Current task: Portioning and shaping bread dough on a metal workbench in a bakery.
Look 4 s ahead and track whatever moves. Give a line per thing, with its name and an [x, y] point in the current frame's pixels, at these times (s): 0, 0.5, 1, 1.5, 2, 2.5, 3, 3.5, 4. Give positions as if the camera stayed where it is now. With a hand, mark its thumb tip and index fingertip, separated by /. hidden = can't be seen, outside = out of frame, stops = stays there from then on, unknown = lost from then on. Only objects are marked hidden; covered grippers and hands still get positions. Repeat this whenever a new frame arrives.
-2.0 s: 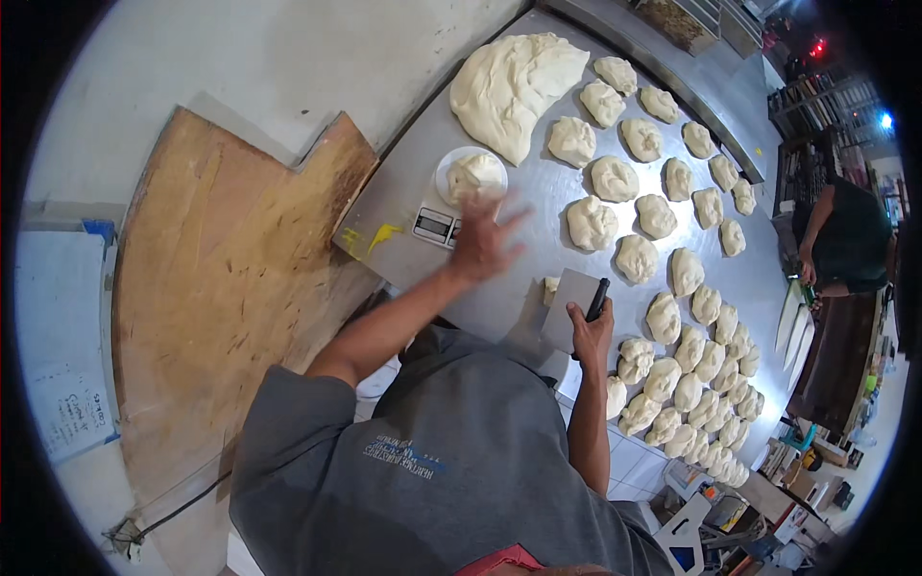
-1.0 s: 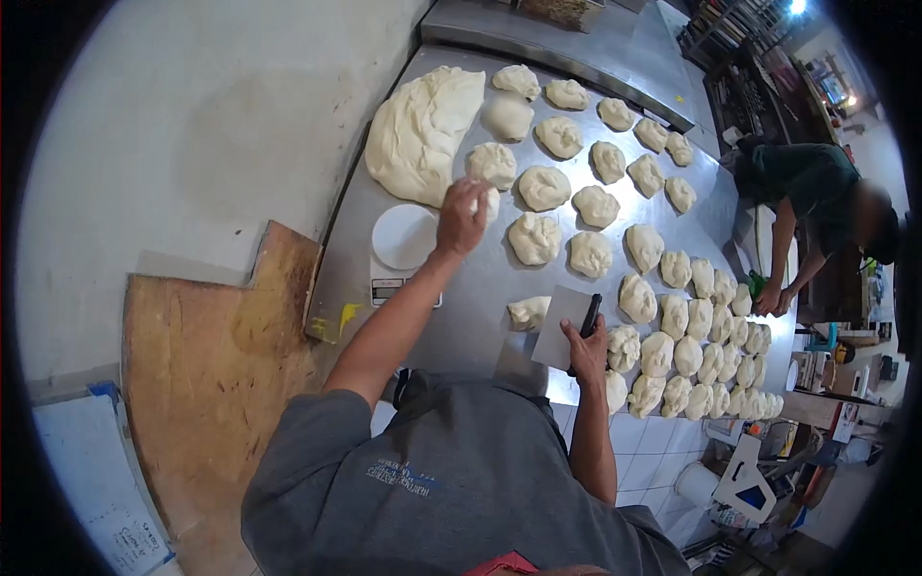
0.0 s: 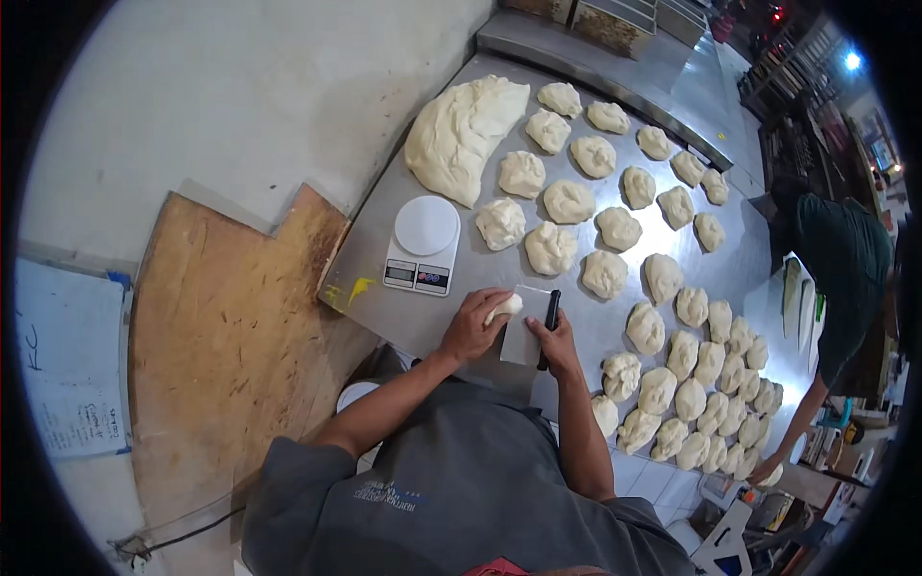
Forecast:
metal dough scraper with black handle: [529, 325] [546, 330] [525, 171] [515, 87] [509, 78] [528, 87] [502, 103] [519, 101] [491, 124]
small dough scrap: [504, 307] [499, 325] [490, 321] stops
long dough strip: hidden hidden hidden hidden hidden hidden [519, 100] [517, 141] [535, 144]
left hand: [507, 321]/[512, 297] [479, 326]/[488, 314] [497, 100]/[496, 86] [497, 104]/[502, 92] [484, 102]/[484, 101] [475, 115]/[470, 97] [476, 116]/[476, 99] [462, 121]/[467, 105] [470, 138]/[474, 121]
right hand: [533, 322]/[538, 316] [551, 325]/[562, 310] [521, 171]/[540, 169] [509, 85]/[528, 85] [502, 85]/[514, 84] [526, 88]/[541, 88] [495, 109]/[508, 107] [518, 94]/[534, 93] [479, 128]/[499, 128]

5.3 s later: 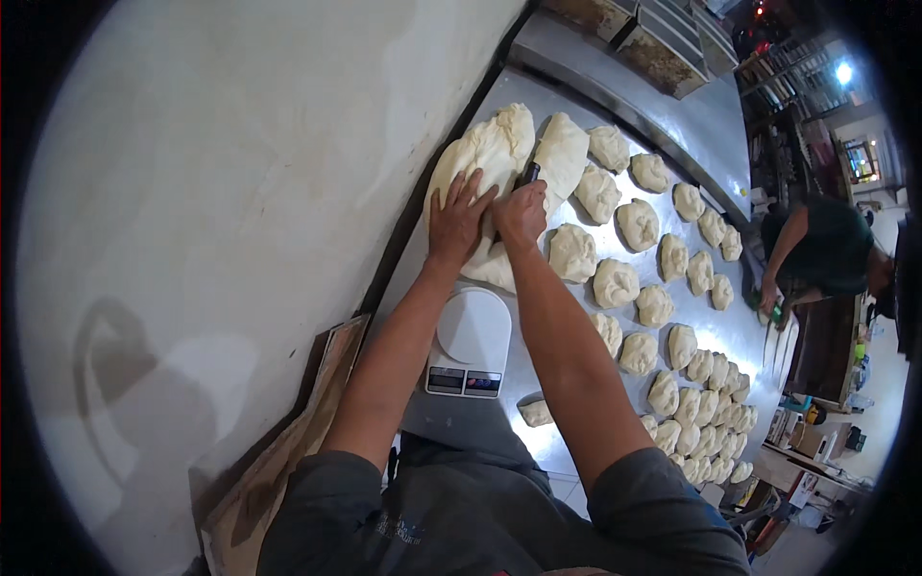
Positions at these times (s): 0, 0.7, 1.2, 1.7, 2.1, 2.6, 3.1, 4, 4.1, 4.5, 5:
metal dough scraper with black handle: [524, 187] [511, 229] [525, 208] [630, 301] [633, 342] [581, 127] [543, 137] [730, 410] [656, 393] [620, 389] [624, 389]
small dough scrap: [536, 413] [536, 413] [536, 413] [546, 405] [545, 385] stops
long dough strip: [555, 173] [555, 173] [555, 173] [555, 173] [555, 173] [533, 196] [540, 206] [636, 412] [587, 430] [568, 435] [581, 446]
left hand: [482, 211]/[492, 187] [465, 201]/[484, 183] [492, 253]/[490, 231] [537, 425]/[557, 405] [551, 398]/[559, 368] [540, 273]/[520, 225] [538, 257]/[526, 217] [534, 465]/[578, 431] [512, 450]/[546, 424] [500, 437]/[507, 405] [512, 434]/[515, 394]
right hand: [504, 190]/[529, 190] [506, 241]/[519, 236] [525, 212]/[540, 210] [636, 298]/[640, 290] [643, 329]/[648, 318] [591, 110]/[587, 121] [533, 115]/[544, 133] [748, 379]/[730, 366] [673, 375]/[653, 376] [629, 382]/[627, 381] [632, 387]/[636, 385]

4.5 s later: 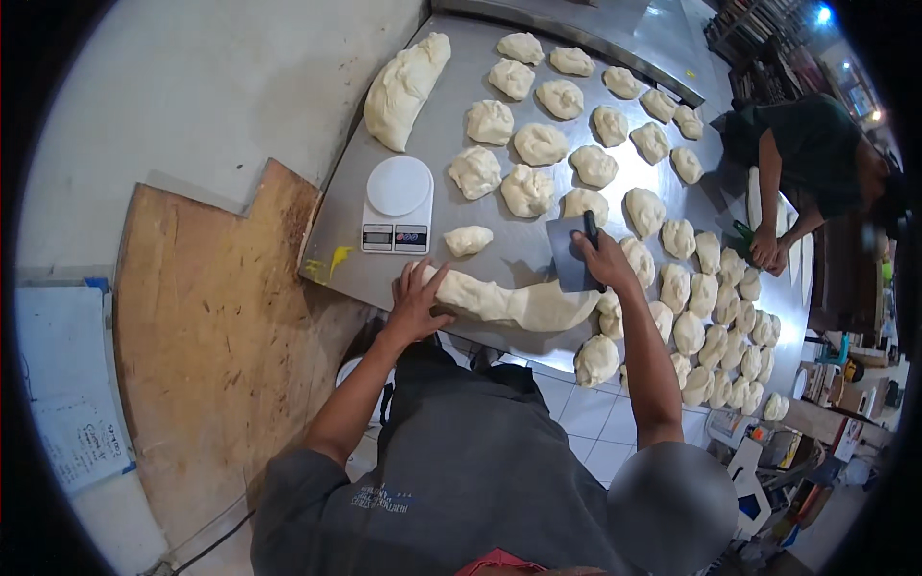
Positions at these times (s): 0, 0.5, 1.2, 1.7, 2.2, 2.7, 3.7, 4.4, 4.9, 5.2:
metal dough scraper with black handle: [573, 252] [568, 239] [493, 293] [480, 282] [480, 293] [498, 288] [454, 219] [466, 199] [547, 236] [520, 245]
small dough scrap: [467, 240] [467, 240] [467, 240] [467, 240] [467, 240] [481, 241] [419, 177] [464, 233] [479, 244] [481, 243]
long dough strip: [519, 304] [524, 312] [487, 285] stops
smooth oblong dough portion: hidden hidden [446, 284] [424, 269] [398, 181] [382, 183] stops
left hand: [448, 313]/[446, 267] [463, 311]/[458, 262] [458, 314]/[465, 275] [438, 287]/[445, 256] [415, 196]/[418, 158] [462, 255]/[469, 235] [427, 193]/[431, 185] [432, 201]/[438, 186] [472, 245]/[478, 238] [475, 260]/[484, 254]
right hand: [578, 236]/[584, 247] [573, 231]/[586, 238] [489, 296]/[507, 292] [477, 288]/[494, 287] [482, 285]/[497, 285] [498, 284]/[505, 278] [451, 216]/[471, 206] [444, 205]/[460, 203] [543, 228]/[554, 231] [523, 236]/[537, 237]

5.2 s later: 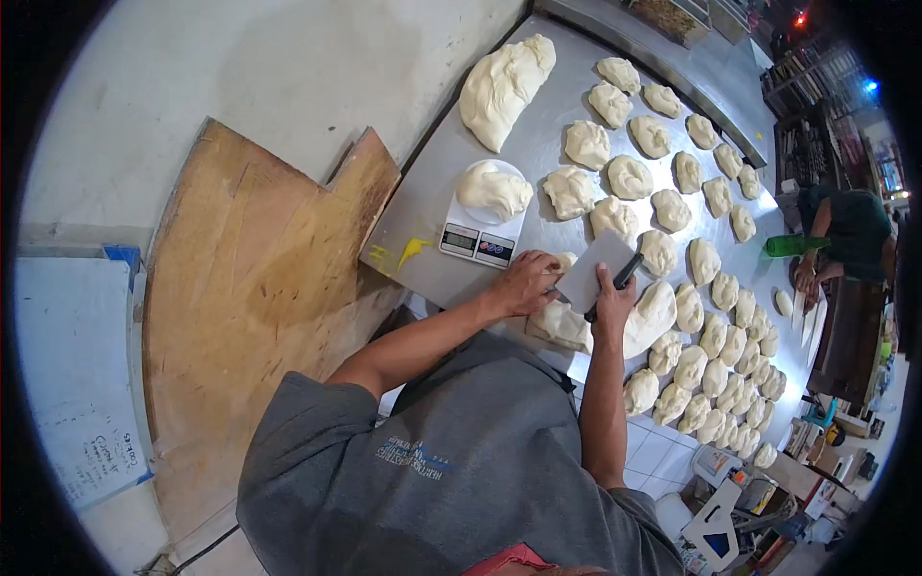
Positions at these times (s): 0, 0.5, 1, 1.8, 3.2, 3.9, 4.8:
metal dough scraper with black handle: [596, 274] [555, 249] [535, 209] [621, 293] [617, 279] [652, 271] [638, 334]
long dough strip: [634, 328] [634, 328] [634, 328] [634, 328] [634, 328] [634, 328] [622, 308]
smooth oblong dough portion: [494, 192] [494, 192] [494, 192] [494, 192] [519, 100] [590, 44] [586, 46]
left hand: [553, 281]/[563, 276] [512, 209]/[519, 201] [543, 235]/[548, 223] [557, 294]/[564, 278] [474, 95]/[515, 88] [591, 52]/[585, 41] [570, 336]/[595, 303]
right hand: [604, 267]/[612, 269] [553, 241]/[566, 238] [527, 228]/[538, 224] [628, 288]/[633, 290] [624, 274]/[623, 276] [662, 263]/[666, 267] [642, 331]/[652, 328]

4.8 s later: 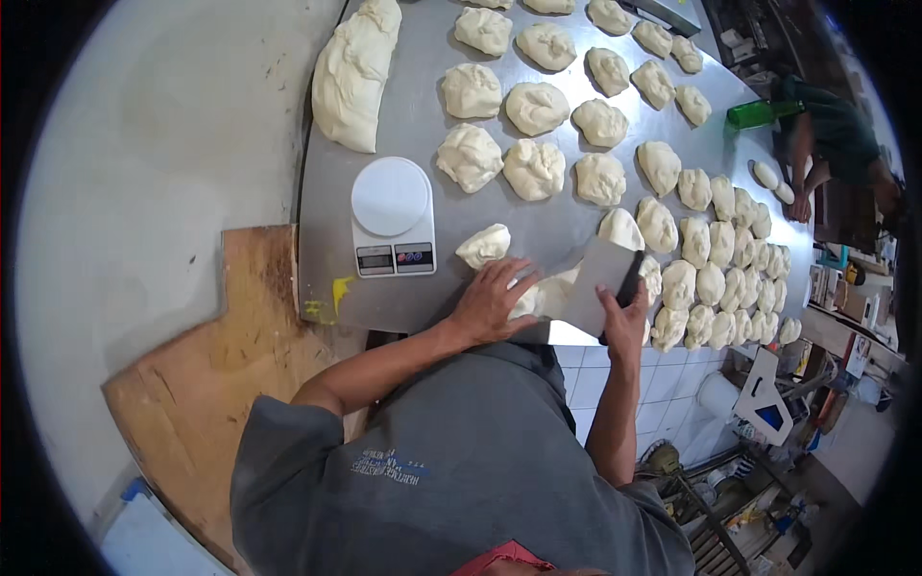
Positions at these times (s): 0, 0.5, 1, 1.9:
metal dough scraper with black handle: [602, 288] [556, 295] [545, 288] [564, 283]
small dough scrap: [484, 245] [484, 245] [484, 245] [511, 247]
long dough strip: [562, 292] [608, 274] stops
plump dough portion: hidden [521, 298] [487, 280] [391, 192]
left hand: [529, 313]/[541, 273] [514, 325]/[532, 286] [492, 316]/[488, 257] [506, 258]/[510, 225]
right hand: [605, 286]/[617, 273] [556, 306]/[573, 288] [548, 289]/[549, 278] [570, 280]/[571, 267]

